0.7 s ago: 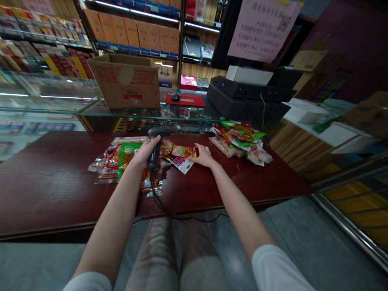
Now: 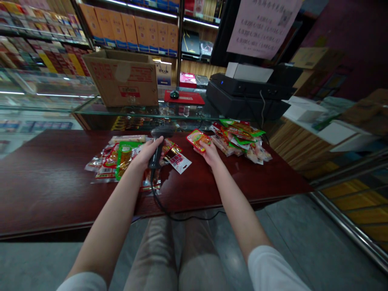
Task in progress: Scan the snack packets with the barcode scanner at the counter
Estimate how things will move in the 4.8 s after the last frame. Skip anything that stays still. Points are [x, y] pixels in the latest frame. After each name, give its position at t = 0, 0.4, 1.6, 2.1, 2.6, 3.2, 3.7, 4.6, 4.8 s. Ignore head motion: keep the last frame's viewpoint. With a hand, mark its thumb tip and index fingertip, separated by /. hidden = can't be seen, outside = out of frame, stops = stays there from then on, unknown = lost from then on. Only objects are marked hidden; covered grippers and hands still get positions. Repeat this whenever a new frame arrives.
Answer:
black barcode scanner: [158, 144] [167, 149] [158, 148] [157, 151] [156, 142] [163, 144] [167, 148] [156, 148] [158, 147]
orange-red snack packet: [199, 141] [202, 135] [244, 121] [246, 126] [246, 126] [246, 126] [246, 126] hidden hidden
white flat snack packet: [178, 160] [178, 160] [178, 160] [178, 160] [188, 149] [198, 140] [199, 140] [243, 126] [263, 139]
left hand: [164, 137]/[165, 144] [176, 142]/[176, 149] [166, 141]/[165, 146] [164, 141]/[164, 146] [160, 132]/[166, 142] [170, 137]/[172, 146] [176, 141]/[174, 151] [166, 140]/[164, 147] [166, 139]/[166, 148]
right hand: [198, 141]/[202, 139] [207, 135]/[207, 134] [254, 116]/[252, 115] [224, 133]/[221, 131] [191, 159]/[196, 148] [208, 144]/[209, 139] [207, 143]/[208, 139] [238, 126]/[233, 126] [202, 141]/[199, 140]

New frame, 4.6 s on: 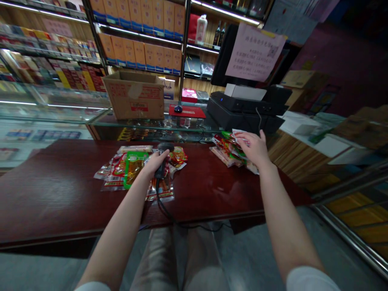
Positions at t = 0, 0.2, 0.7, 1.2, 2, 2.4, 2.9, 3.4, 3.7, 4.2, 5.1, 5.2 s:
black barcode scanner: [162, 158] [164, 157] [163, 151] [172, 154] [182, 163] [180, 161] [178, 160] [173, 158] [165, 153] [161, 153] [170, 156] [171, 158]
white flat snack packet: [242, 139] [262, 152] stops
orange-red snack packet: [178, 154] [178, 154] [180, 153] [207, 151] [203, 151] [202, 151] [212, 157] [222, 169] [227, 173] [233, 175] stops
orange-red snack packet: hidden hidden hidden [185, 158] [185, 158] [185, 158] [185, 158] [185, 158] [185, 158] [178, 155] [198, 145] [198, 143]
left hand: [172, 151]/[170, 157] [172, 149]/[171, 158] [168, 145]/[171, 154] [179, 149]/[178, 157] [190, 158]/[188, 168] [187, 157]/[187, 166] [184, 155]/[183, 163] [181, 152]/[181, 160] [172, 146]/[173, 155] [168, 144]/[168, 152] [178, 151]/[177, 158] [179, 152]/[179, 160]
right hand: [238, 139]/[234, 139] [206, 153]/[203, 151] [182, 159]/[188, 155] [207, 157]/[210, 149] [197, 162]/[202, 147] [197, 162]/[202, 147] [205, 166]/[210, 153] [224, 178]/[221, 173] [224, 178]/[226, 178] [178, 161]/[187, 154] [200, 150]/[203, 147] [199, 150]/[203, 146]

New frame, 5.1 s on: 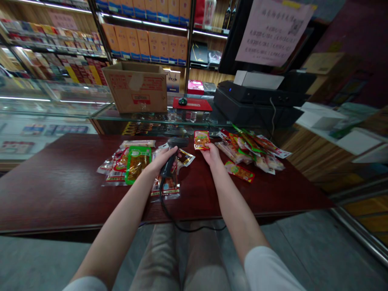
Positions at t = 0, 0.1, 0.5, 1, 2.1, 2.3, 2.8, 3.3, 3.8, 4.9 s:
black barcode scanner: [172, 152] [173, 154] [177, 156] [163, 149] [166, 150] [171, 150] [170, 150] [174, 152] [175, 152] [160, 147]
orange-red snack packet: [202, 140] [202, 138] [195, 139] [225, 168] [229, 170] [229, 170] [229, 170] [229, 170] [229, 170] hidden
white flat snack packet: [185, 157] [185, 157] [185, 157] [185, 157] [192, 153] [193, 152] [194, 147] [194, 140] [193, 139] [233, 172]
left hand: [180, 146]/[179, 153] [181, 148]/[181, 155] [187, 151]/[184, 160] [170, 144]/[169, 150] [173, 142]/[175, 149] [176, 144]/[180, 151] [176, 143]/[180, 153] [180, 146]/[185, 155] [182, 148]/[184, 153] unknown
right hand: [204, 145]/[208, 142] [203, 145]/[208, 141] [200, 146]/[203, 141] [232, 170]/[231, 164] unknown

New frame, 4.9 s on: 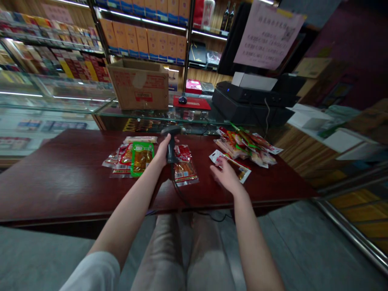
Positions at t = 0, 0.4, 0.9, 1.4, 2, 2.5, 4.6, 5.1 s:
black barcode scanner: [164, 142] [159, 141] [175, 147] [181, 152] [167, 145] [167, 145] [122, 147] [146, 147]
white flat snack packet: [231, 166] [234, 175] stops
red and clear snack packet: [184, 165] [182, 157] [205, 136] [207, 137] [223, 158] [224, 167] stops
pale narrow snack packet: hidden hidden hidden [182, 144] [182, 144] [182, 144] [214, 156] [212, 155]
pale narrow snack packet: [141, 139] [141, 139] [141, 139] [141, 139] [141, 139] [141, 139] [141, 139] [160, 139]
right hand: [212, 166]/[217, 158] [186, 163]/[191, 161] [204, 142]/[208, 143] [206, 142]/[209, 141] [225, 160]/[232, 148] [199, 153]/[196, 141] [204, 159]/[209, 146] [161, 142]/[161, 135]

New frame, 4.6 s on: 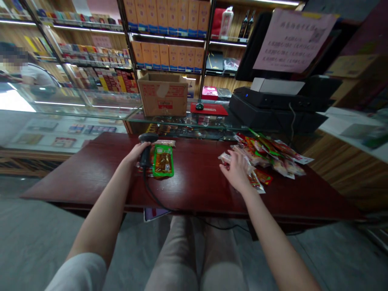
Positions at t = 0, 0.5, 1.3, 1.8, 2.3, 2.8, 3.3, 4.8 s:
black barcode scanner: [146, 149] [167, 149] [202, 150] [202, 152] [179, 150] [170, 150] [171, 151] [203, 159]
pale narrow snack packet: [164, 143] [178, 143] [225, 148] [224, 149] [239, 156] [239, 156] [239, 156] hidden
green-edged snack packet: [163, 161] [163, 161] [163, 161] [163, 161] [163, 161] [194, 165] [206, 170] [243, 148]
right hand: [221, 164]/[226, 151] [179, 146]/[179, 139] [229, 156]/[228, 148] [229, 154]/[229, 146] [222, 167]/[223, 158] [192, 161]/[204, 153] [197, 164]/[202, 158] [241, 147]/[245, 139]

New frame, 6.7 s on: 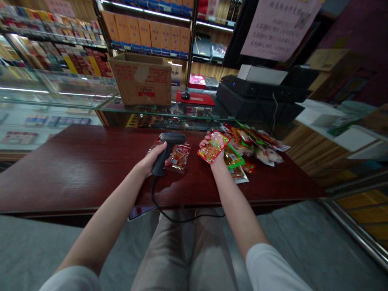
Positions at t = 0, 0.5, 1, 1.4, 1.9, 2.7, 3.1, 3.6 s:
black barcode scanner: [166, 148] [174, 155] [157, 144] [161, 148] [161, 144] [171, 150] [158, 146] [164, 151]
orange-red snack packet: [213, 147] [210, 146] [214, 141] [217, 160] [228, 152] [228, 152] hidden hidden
red and clear snack packet: [179, 158] [179, 158] [179, 158] [179, 158] [190, 136] [200, 135] [216, 138] [224, 154]
left hand: [167, 143]/[174, 154] [177, 150]/[180, 161] [161, 135]/[166, 146] [163, 137]/[166, 145] [163, 135]/[168, 145] [174, 145]/[177, 153] [162, 137]/[164, 143] [166, 141]/[172, 147]
right hand: [215, 133]/[210, 129] [212, 134]/[208, 131] [219, 133]/[219, 131] [205, 143]/[208, 138] [198, 139]/[207, 134] [203, 136]/[214, 132] [223, 136]/[225, 127] [219, 152]/[222, 153]

